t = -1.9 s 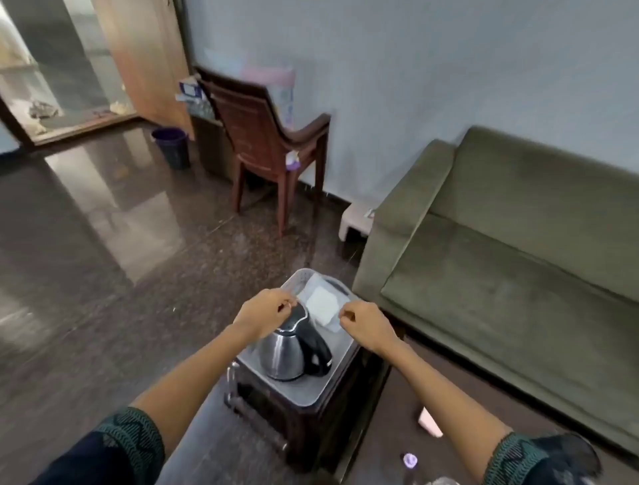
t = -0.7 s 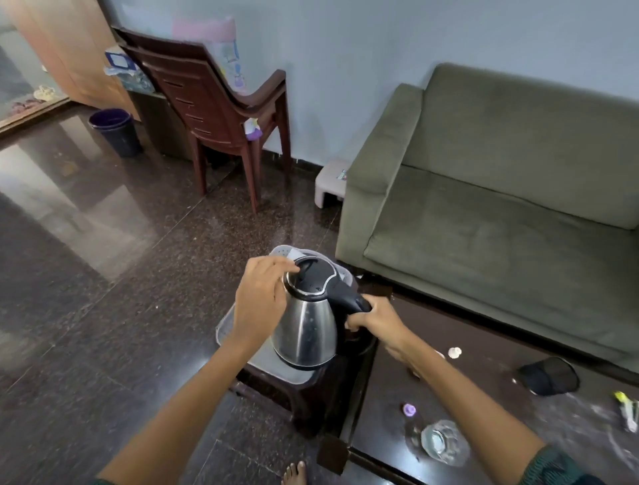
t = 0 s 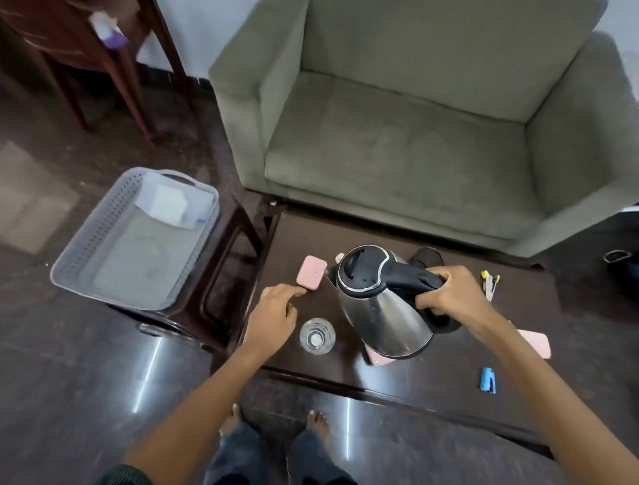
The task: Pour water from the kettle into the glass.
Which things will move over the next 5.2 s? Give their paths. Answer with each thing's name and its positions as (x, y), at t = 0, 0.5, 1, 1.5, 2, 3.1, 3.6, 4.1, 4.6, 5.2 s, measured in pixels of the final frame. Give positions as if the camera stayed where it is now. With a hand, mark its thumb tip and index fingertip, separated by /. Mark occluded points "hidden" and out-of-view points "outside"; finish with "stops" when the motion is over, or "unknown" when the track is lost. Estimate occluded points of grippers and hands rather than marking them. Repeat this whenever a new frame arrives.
steel electric kettle: (384, 303) (379, 335) (367, 350) (367, 352) (371, 352) (383, 356) stops
left hand: (287, 306)/(304, 289) (317, 357)/(310, 314) stops
right hand: (417, 305)/(418, 296) (381, 339)/(411, 345) (369, 356)/(396, 361) (364, 351)/(392, 355) (367, 353)/(395, 355) (377, 355)/(404, 355) (374, 352)/(405, 355) (375, 353)/(404, 354) stops

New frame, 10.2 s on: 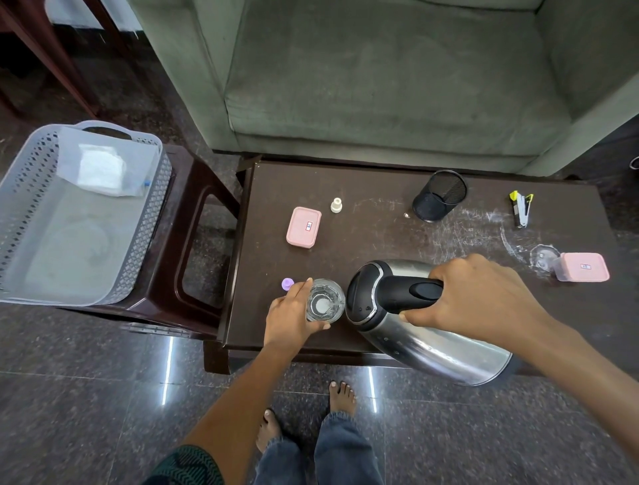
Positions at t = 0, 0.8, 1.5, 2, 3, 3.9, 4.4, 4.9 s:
steel electric kettle: (419, 321) (418, 322) (414, 317) (414, 316) (409, 315) (407, 302) (354, 270) (120, 230)
left hand: (329, 322)/(309, 276) (329, 322)/(310, 277) (329, 322)/(309, 277) (329, 322)/(309, 276) (328, 321)/(309, 276) (324, 286)/(316, 265) (256, 225)/(275, 206) outside
right hand: (400, 312)/(437, 304) (398, 312)/(437, 305) (394, 310)/(431, 303) (392, 311)/(433, 302) (386, 309)/(431, 304) (463, 323)/(483, 317) (450, 314)/(470, 296) (42, 217)/(64, 195)

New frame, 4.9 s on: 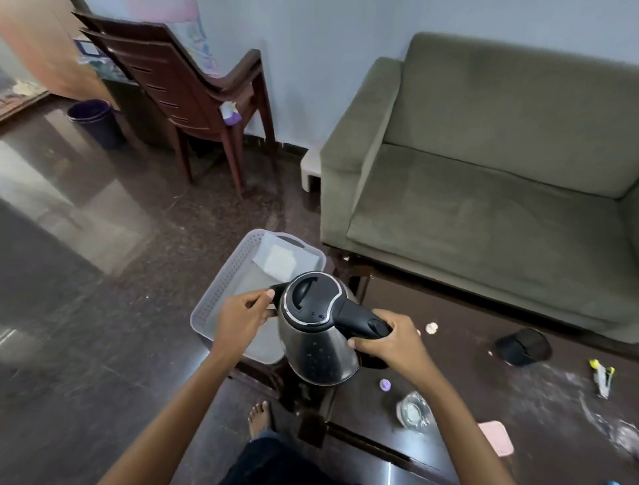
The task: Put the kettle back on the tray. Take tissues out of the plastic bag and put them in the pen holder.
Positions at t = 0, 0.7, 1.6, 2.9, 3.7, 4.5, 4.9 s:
steel electric kettle: (319, 328) (252, 308) (255, 315) (255, 315) (255, 315) hidden hidden
clear zip bag with blue seal: (285, 259) (285, 259) (285, 259) (383, 285) (465, 366) (467, 386) (469, 379)
bunch of white tissues: (280, 262) (280, 262) (280, 262) (370, 286) (431, 359) (430, 379) (431, 378)
left hand: (272, 292)/(283, 296) (200, 275)/(196, 286) (259, 247)/(266, 239) (375, 288)/(376, 288) (442, 360)/(435, 353) (425, 363)/(428, 366) (427, 359)/(436, 362)
right hand: (351, 345)/(366, 339) (259, 313)/(263, 300) (301, 267)/(298, 265) (414, 307)/(406, 306) (505, 374)/(504, 380) (477, 381)/(467, 366) (458, 366)/(452, 366)

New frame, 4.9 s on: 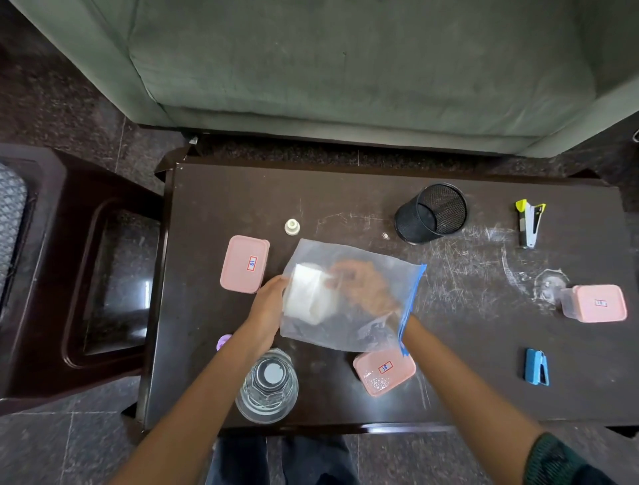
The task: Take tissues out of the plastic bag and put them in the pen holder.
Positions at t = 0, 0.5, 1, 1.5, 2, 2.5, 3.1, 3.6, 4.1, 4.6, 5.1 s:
clear zip bag with blue seal: (349, 297) (341, 302) (324, 296) (313, 300) (310, 295) stops
bunch of white tissues: (312, 294) (339, 299) (367, 300) (391, 289) (371, 300) (366, 279) (374, 285) (368, 291) (354, 287) (371, 303) (492, 212)
left hand: (287, 282)/(299, 285) (275, 282)/(289, 286) (341, 302)/(335, 258) (336, 299)/(332, 266) (347, 278)/(353, 263) (347, 269)/(349, 273) (372, 277)/(374, 274) (356, 273)/(358, 278) (364, 285)/(357, 271) (359, 303)/(372, 285) (349, 277)/(364, 266)
right hand: (333, 279)/(326, 280) (348, 282)/(341, 280) (386, 290)/(377, 276) (415, 282)/(405, 265) (383, 283)/(373, 271) (392, 268)/(373, 280) (371, 286)/(375, 289) (381, 288)/(394, 283) (374, 293)/(361, 281) (407, 283)/(399, 272) (557, 218)/(548, 196)

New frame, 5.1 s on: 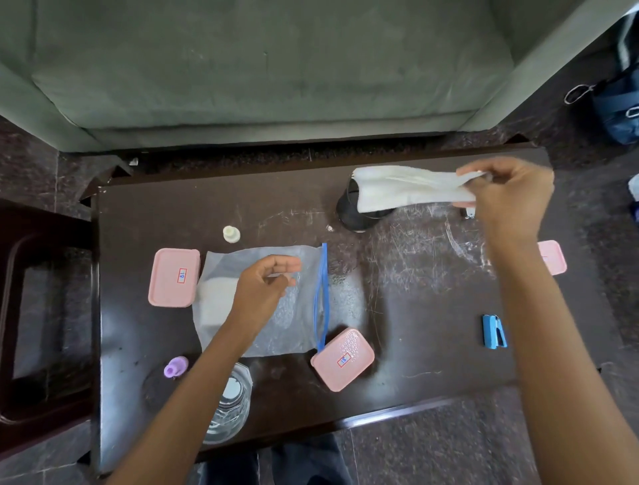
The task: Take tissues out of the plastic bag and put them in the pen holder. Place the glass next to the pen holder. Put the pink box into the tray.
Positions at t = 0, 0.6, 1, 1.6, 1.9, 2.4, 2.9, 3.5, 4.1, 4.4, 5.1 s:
clear drinking glass: (230, 402) (230, 402) (230, 402) (230, 402) (225, 404) (260, 383) (344, 256) stops
bunch of white tissues: (411, 187) (388, 187) stops
black mesh pen holder: (359, 208) (359, 208) (359, 208) (359, 208) (359, 208) (359, 208) (365, 199) (397, 247) (396, 239) (398, 238) (388, 243)
left hand: (288, 275)/(300, 262) (299, 292)/(308, 266) (292, 322)/(285, 268) (236, 315)/(241, 278) (231, 438)/(247, 362) (242, 423)/(271, 348) (339, 285)/(349, 224) (348, 281)/(345, 214) (346, 281)/(328, 235) (345, 280)/(324, 236) (180, 275)/(195, 251)
right hand: (472, 183)/(459, 164) (406, 181)/(414, 144) (381, 288)/(384, 252) (271, 367)/(264, 349) (283, 367)/(273, 355) (369, 290)/(379, 265) (345, 218)/(384, 190) (377, 269)/(401, 241) (371, 264)/(393, 236) (371, 264)/(398, 237) (324, 354)/(315, 340)

